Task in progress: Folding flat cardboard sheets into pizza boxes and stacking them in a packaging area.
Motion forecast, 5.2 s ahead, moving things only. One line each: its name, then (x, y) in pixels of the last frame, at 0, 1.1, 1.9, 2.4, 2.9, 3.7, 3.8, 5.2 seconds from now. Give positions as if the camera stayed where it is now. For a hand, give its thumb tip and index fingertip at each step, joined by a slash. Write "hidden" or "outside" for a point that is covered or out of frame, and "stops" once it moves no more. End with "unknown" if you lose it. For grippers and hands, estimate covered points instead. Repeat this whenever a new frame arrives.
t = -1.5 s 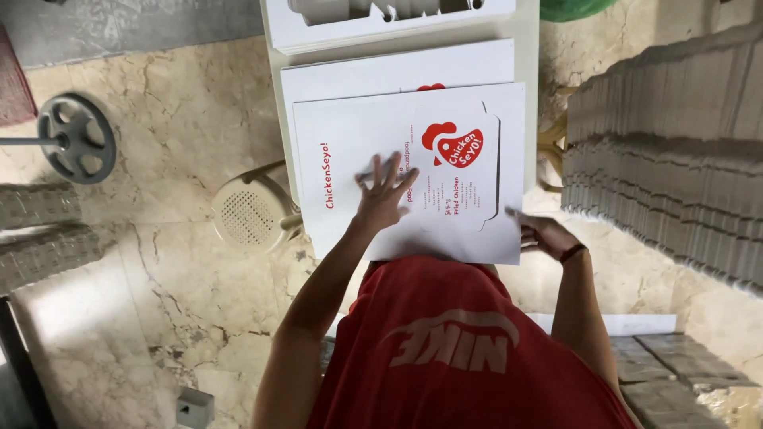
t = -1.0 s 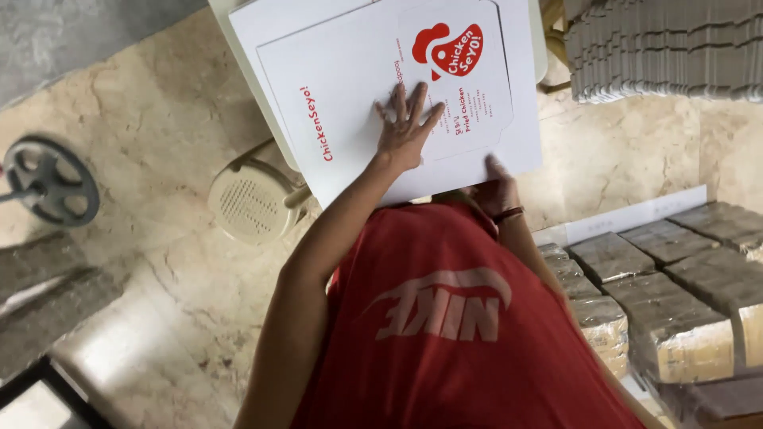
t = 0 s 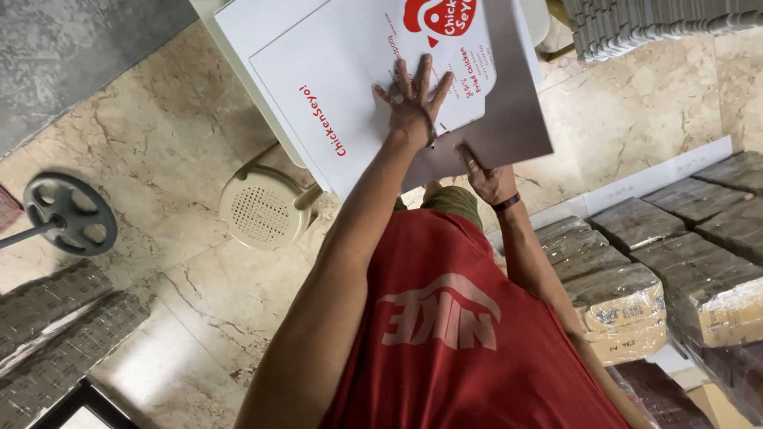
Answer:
left hand: (428, 136)/(448, 73) (414, 135)/(442, 75) (382, 166)/(395, 115) (378, 159)/(398, 110) (374, 158)/(394, 106) (365, 148)/(396, 109) (368, 152)/(395, 110) (357, 146)/(396, 105)
right hand: (462, 153)/(456, 145) (436, 123)/(446, 147) (420, 156)/(413, 151) (412, 157)/(414, 156) (414, 151)/(417, 151) (413, 153)/(416, 148) (411, 153)/(418, 147) (409, 155)/(413, 151)

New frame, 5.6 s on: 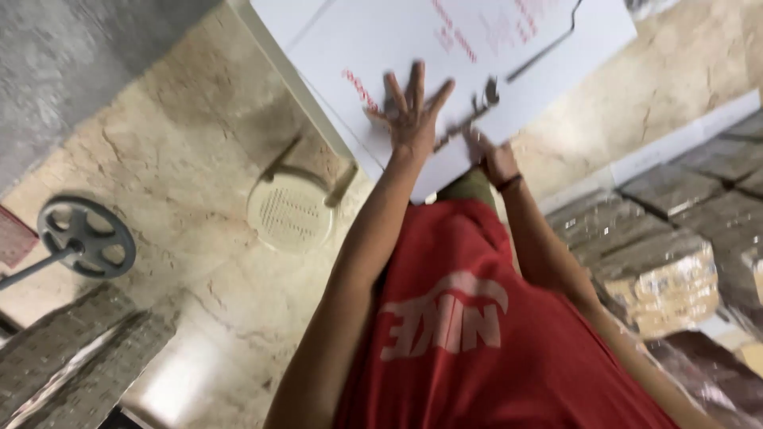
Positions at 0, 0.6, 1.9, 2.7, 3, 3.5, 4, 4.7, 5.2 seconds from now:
printed ChickenSeyo cardboard box blank: (447, 48) (452, 56) (475, 49) (444, 94) (463, 96) (446, 65) (423, 22) (433, 23) (425, 25)
left hand: (410, 134)/(452, 80) (414, 148)/(434, 88) (380, 52)/(356, 20) (460, 175)/(460, 179) (455, 163)/(463, 166) (358, 187)/(345, 186) (413, 105)/(377, 83) (547, 19)/outside (545, 26)/outside
right hand: (475, 143)/(473, 126) (450, 157)/(449, 155) (477, 151)/(484, 156) (570, 30)/outside (568, 107)/(572, 92) (551, 41)/(559, 34) outside outside outside/(568, 10)

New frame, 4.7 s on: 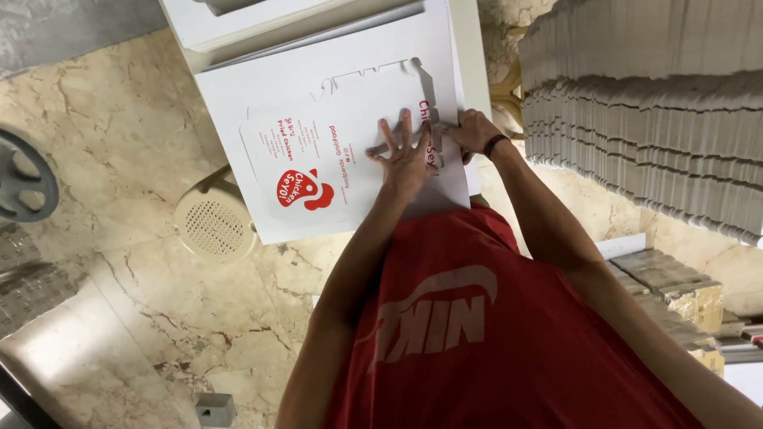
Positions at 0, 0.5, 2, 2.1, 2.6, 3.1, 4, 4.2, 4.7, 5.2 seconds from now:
printed ChickenSeyo cardboard box blank: (340, 149) (338, 144) (340, 149) (338, 147) (340, 148) (338, 150) (358, 164) stops
left hand: (433, 172)/(428, 128) (433, 175)/(428, 123) (411, 199)/(426, 153) (418, 205)/(424, 152) (403, 195)/(424, 155) (366, 201)/(400, 170) (376, 227)/(378, 178) (374, 223)/(379, 177) (377, 222)/(373, 171) (371, 217)/(377, 169)
right hand: (436, 135)/(454, 145) (439, 158)/(451, 170) (424, 201)/(422, 214) (423, 200)/(419, 213) (425, 206)/(424, 210) (401, 206)/(397, 218) (397, 221)/(392, 239) (389, 224)/(386, 240) (380, 223)/(377, 226) (380, 221)/(373, 243)

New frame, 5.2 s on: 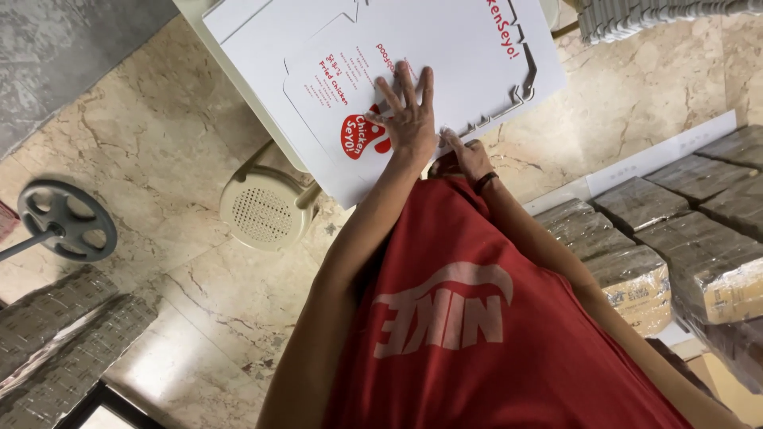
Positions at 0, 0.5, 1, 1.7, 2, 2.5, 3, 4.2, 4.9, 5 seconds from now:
printed ChickenSeyo cardboard box blank: (399, 69) (400, 68) (403, 74) (405, 54) (402, 53) (399, 58) (401, 65) (402, 62) stops
white cardboard offcut frame: hidden hidden hidden hidden hidden (400, 57) (400, 61) (397, 55) outside outside
left hand: (429, 133)/(425, 68) (439, 135)/(427, 62) (394, 121)/(413, 83) (348, 171)/(317, 170) (354, 166)/(313, 171) (354, 172)/(311, 172) (347, 174)/(312, 175) (321, 135)/(284, 133) (224, 41)/(161, 36) outside
right hand: (444, 128)/(440, 158) (444, 134)/(437, 165) (456, 127)/(442, 167) (545, 16)/(569, 8) (541, 61)/(553, 56) (531, 82)/(548, 67) (524, 75)/(543, 51) outside outside outside

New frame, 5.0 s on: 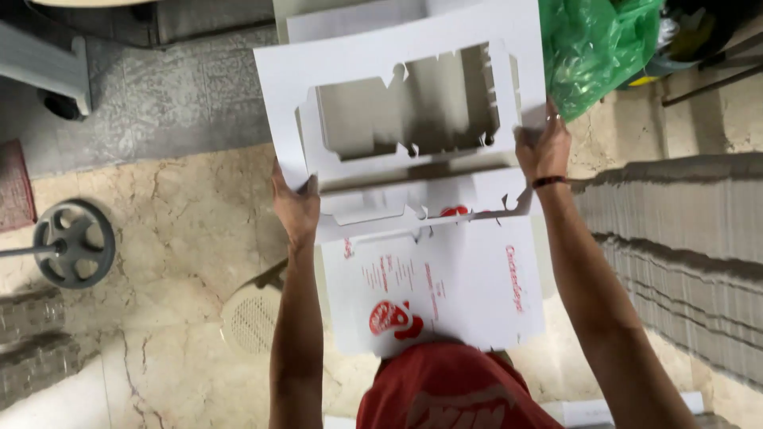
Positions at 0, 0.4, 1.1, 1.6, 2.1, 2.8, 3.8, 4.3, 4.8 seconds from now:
printed ChickenSeyo cardboard box blank: (435, 284) (435, 284) (435, 284) (435, 284) (442, 282) (501, 292) outside outside outside
white cardboard offcut frame: (408, 125) (403, 96) (398, 96) (411, 99) stops
left hand: (313, 180)/(277, 161) (324, 118)/(290, 106) (344, 179)/(345, 165) (346, 182)/(331, 144) (395, 319)/(356, 298) (402, 304)/(395, 275) outside outside (650, 200)/(641, 175)
right hand: (520, 135)/(547, 105) (493, 79)/(516, 67) (469, 160)/(471, 154) (476, 178)/(482, 155) (507, 299)/(522, 282) (609, 316)/(612, 304) outside outside outside

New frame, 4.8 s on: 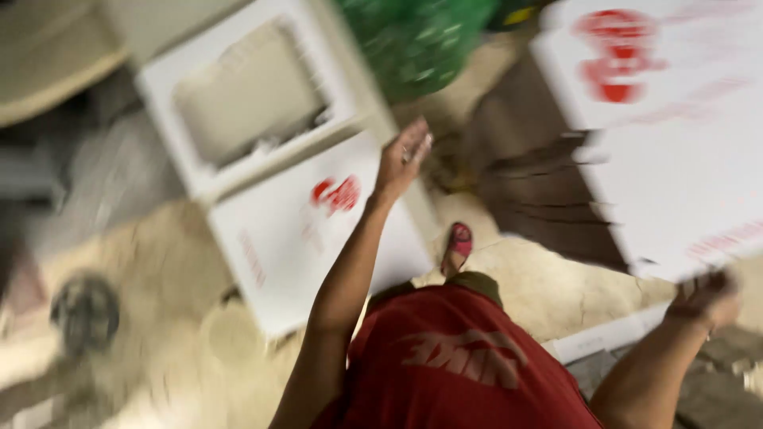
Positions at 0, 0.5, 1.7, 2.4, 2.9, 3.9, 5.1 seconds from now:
printed ChickenSeyo cardboard sheet: (316, 232) (362, 227) (373, 227) (368, 230) (366, 242) (346, 241) (358, 264)
left hand: (426, 136)/(419, 117) (254, 243)/(234, 231) (247, 222)/(234, 212) (259, 213)/(259, 200) (311, 179)/(321, 165) (318, 303)/(290, 289) (380, 254)/(376, 212)
right hand: (721, 268)/(718, 262) (447, 268)/(453, 265) (429, 270)/(445, 262) (426, 268)/(442, 262) (417, 281)/(440, 276) (420, 282)/(432, 282) (382, 197)/(399, 208)

